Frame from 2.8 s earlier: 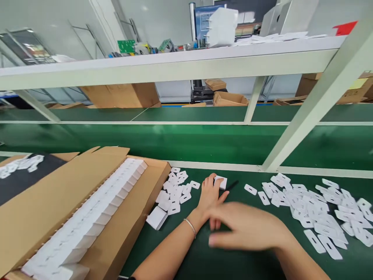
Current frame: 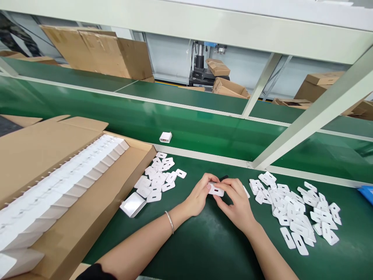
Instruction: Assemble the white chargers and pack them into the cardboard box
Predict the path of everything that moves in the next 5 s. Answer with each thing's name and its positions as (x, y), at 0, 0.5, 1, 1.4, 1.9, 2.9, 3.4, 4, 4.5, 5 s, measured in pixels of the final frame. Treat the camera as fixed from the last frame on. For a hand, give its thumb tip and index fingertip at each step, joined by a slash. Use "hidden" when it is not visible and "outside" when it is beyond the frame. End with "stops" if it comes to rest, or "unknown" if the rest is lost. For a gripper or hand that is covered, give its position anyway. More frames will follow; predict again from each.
white charger: (214, 188) (215, 188) (218, 188) (216, 183) (205, 166) (213, 178) (212, 182) (204, 168) (195, 166) (193, 165)
white charger: (166, 137) (166, 137) (166, 137) (166, 137) (216, 144) (244, 169) (244, 169) (242, 170) (235, 171) (214, 177)
white slotted charger cover: (216, 191) (215, 189) (218, 189) (215, 183) (204, 165) (213, 179) (213, 183) (205, 169) hidden hidden
left hand: (211, 181)/(217, 183) (212, 187)/(216, 183) (218, 185)/(225, 183) (211, 176)/(221, 177) (195, 159)/(206, 161) (210, 173)/(218, 174) (211, 177)/(219, 179) (204, 170)/(205, 163) (193, 173)/(199, 161) (211, 179)/(213, 173)
right hand: (217, 192)/(212, 186) (223, 184)/(215, 183) (224, 182)/(218, 181) (220, 175)/(215, 176) (215, 146)/(221, 143) (214, 175)/(212, 179) (217, 176)/(213, 181) (237, 173)/(243, 165) (232, 174)/(236, 166) (221, 185)/(226, 179)

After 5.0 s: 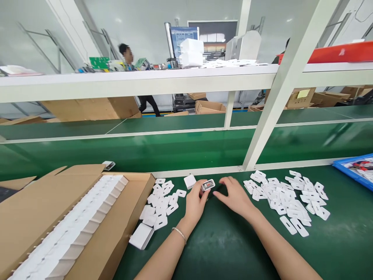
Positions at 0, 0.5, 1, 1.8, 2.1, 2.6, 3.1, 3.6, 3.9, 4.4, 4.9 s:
white charger: (208, 185) (211, 188) (212, 188) (209, 190) (211, 190) (212, 190) (202, 182) (194, 179) (201, 182) (216, 194) (217, 195)
white charger: (108, 165) (108, 165) (108, 165) (108, 165) (108, 165) (108, 165) (108, 165) (197, 157) (217, 171) (225, 176) (225, 176)
white slotted charger cover: hidden (237, 188) (221, 183) (212, 191) (212, 190) (213, 191) (202, 182) (196, 179) (202, 182) (216, 195) (216, 196)
left hand: (207, 189)/(208, 183) (210, 191)/(211, 184) (212, 190)/(213, 185) (207, 190)/(213, 186) (208, 188)/(215, 185) (212, 190)/(217, 184) (199, 181)/(205, 178) (192, 180)/(198, 174) (199, 181)/(205, 177) (209, 192)/(219, 188) (212, 194)/(220, 191)
right hand: (218, 191)/(221, 185) (241, 190)/(240, 191) (222, 180)/(218, 180) (211, 186)/(211, 186) (211, 186)/(214, 187) (214, 185)/(213, 186) (209, 167)/(205, 174) (202, 162)/(204, 158) (218, 172)/(222, 168) (216, 193)/(216, 190) (218, 194)/(218, 190)

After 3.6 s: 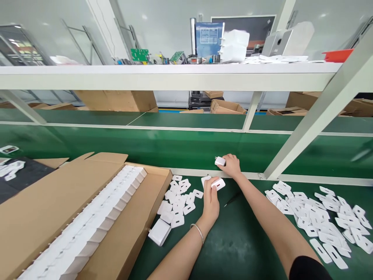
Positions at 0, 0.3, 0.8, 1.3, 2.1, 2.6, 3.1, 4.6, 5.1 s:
white charger: (218, 184) (225, 188) (241, 204) (241, 205) (220, 183) (208, 181) stops
white charger: (220, 161) (243, 179) (250, 185) (250, 185) (250, 185) (251, 190) (251, 190) (230, 195) (230, 198)
white slotted charger cover: (219, 184) (225, 188) (238, 205) (239, 206) hidden hidden hidden hidden hidden
black tweezers: (233, 199) (233, 199) (233, 199) (233, 199) (233, 199) (233, 199) (252, 211) (252, 196) (246, 195)
left hand: (213, 185)/(219, 178) (222, 187)/(225, 182) (233, 201)/(241, 197) (235, 203)/(243, 200) (219, 190)/(220, 180) (205, 187)/(204, 175) (204, 186)/(205, 174) (231, 199)/(233, 189) (232, 201)/(232, 193)
right hand: (219, 165)/(221, 161) (238, 179)/(242, 175) (240, 203)/(237, 198) (242, 204)/(240, 199) (246, 196)/(247, 182) (248, 195)/(245, 186) (258, 214)/(259, 217) (255, 196)/(255, 196) (248, 196)/(249, 197)

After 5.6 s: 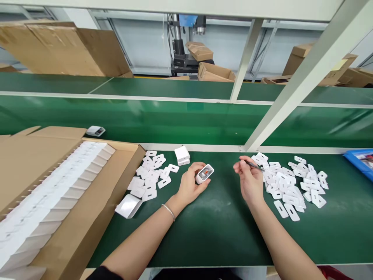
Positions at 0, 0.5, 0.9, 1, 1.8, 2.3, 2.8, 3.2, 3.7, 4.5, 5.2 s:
white charger: (204, 174) (208, 178) (208, 178) (208, 178) (208, 178) (208, 178) (209, 178) (213, 179) (207, 171) (205, 174) (204, 178)
black tweezers: (253, 165) (239, 185) (238, 191) (238, 190) (240, 191) (238, 191) (241, 185) (236, 181) (229, 144) (245, 163) (234, 201)
left hand: (208, 177)/(204, 169) (212, 182)/(209, 173) (212, 182)/(210, 174) (212, 181)/(210, 174) (212, 182)/(211, 174) (212, 182)/(211, 174) (212, 182)/(212, 174) (213, 181)/(215, 174) (206, 175)/(206, 166) (211, 180)/(203, 169) (209, 178)/(209, 165)
right hand: (242, 160)/(239, 158) (224, 181)/(218, 178) (221, 183)/(216, 182) (221, 184)/(216, 182) (223, 183)/(217, 180) (222, 183)/(215, 182) (225, 180)/(219, 179) (223, 178)/(218, 179) (224, 143)/(219, 141) (245, 158)/(233, 163) (218, 193)/(213, 188)

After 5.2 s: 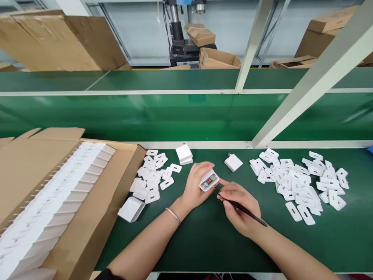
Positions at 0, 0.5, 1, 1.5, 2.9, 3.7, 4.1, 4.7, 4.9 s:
white charger: (209, 180) (210, 175) (209, 175) (208, 175) (205, 166) (209, 170) (216, 180) (212, 179) (212, 180)
white slotted charger cover: hidden hidden hidden hidden (264, 157) (267, 159) (217, 181) (212, 179) (212, 180)
black tweezers: (243, 209) (238, 215) (236, 215) (238, 216) (247, 173) stops
left hand: (215, 181)/(214, 167) (214, 180)/(210, 164) (214, 180)/(210, 166) (214, 180)/(209, 167) (208, 172)/(204, 159) (207, 167)/(212, 167) (211, 173)/(219, 176) (209, 177)/(217, 175) (210, 177)/(217, 175)
right hand: (226, 200)/(220, 197) (225, 204)/(217, 200) (223, 202)/(215, 200) (225, 205)/(217, 202) (266, 160)/(258, 153) (266, 160)/(265, 156) (220, 183)/(215, 177) (225, 171)/(212, 172) (219, 174)/(211, 172)

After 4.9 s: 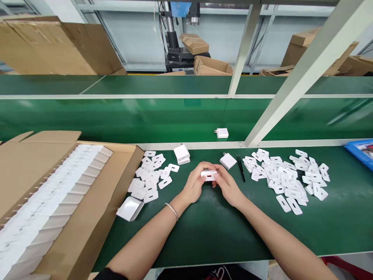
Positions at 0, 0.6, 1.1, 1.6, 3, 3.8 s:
white charger: (209, 176) (207, 166) stops
white charger: (222, 133) (222, 133) (226, 121) (225, 121) (226, 139) (228, 150)
white slotted charger cover: (209, 176) (207, 166) stops
left hand: (206, 173)/(213, 171) (207, 164)/(209, 161) stops
right hand: (215, 170)/(207, 169) (225, 136)/(222, 134) (229, 130)/(232, 121) (224, 126)/(226, 123) unknown

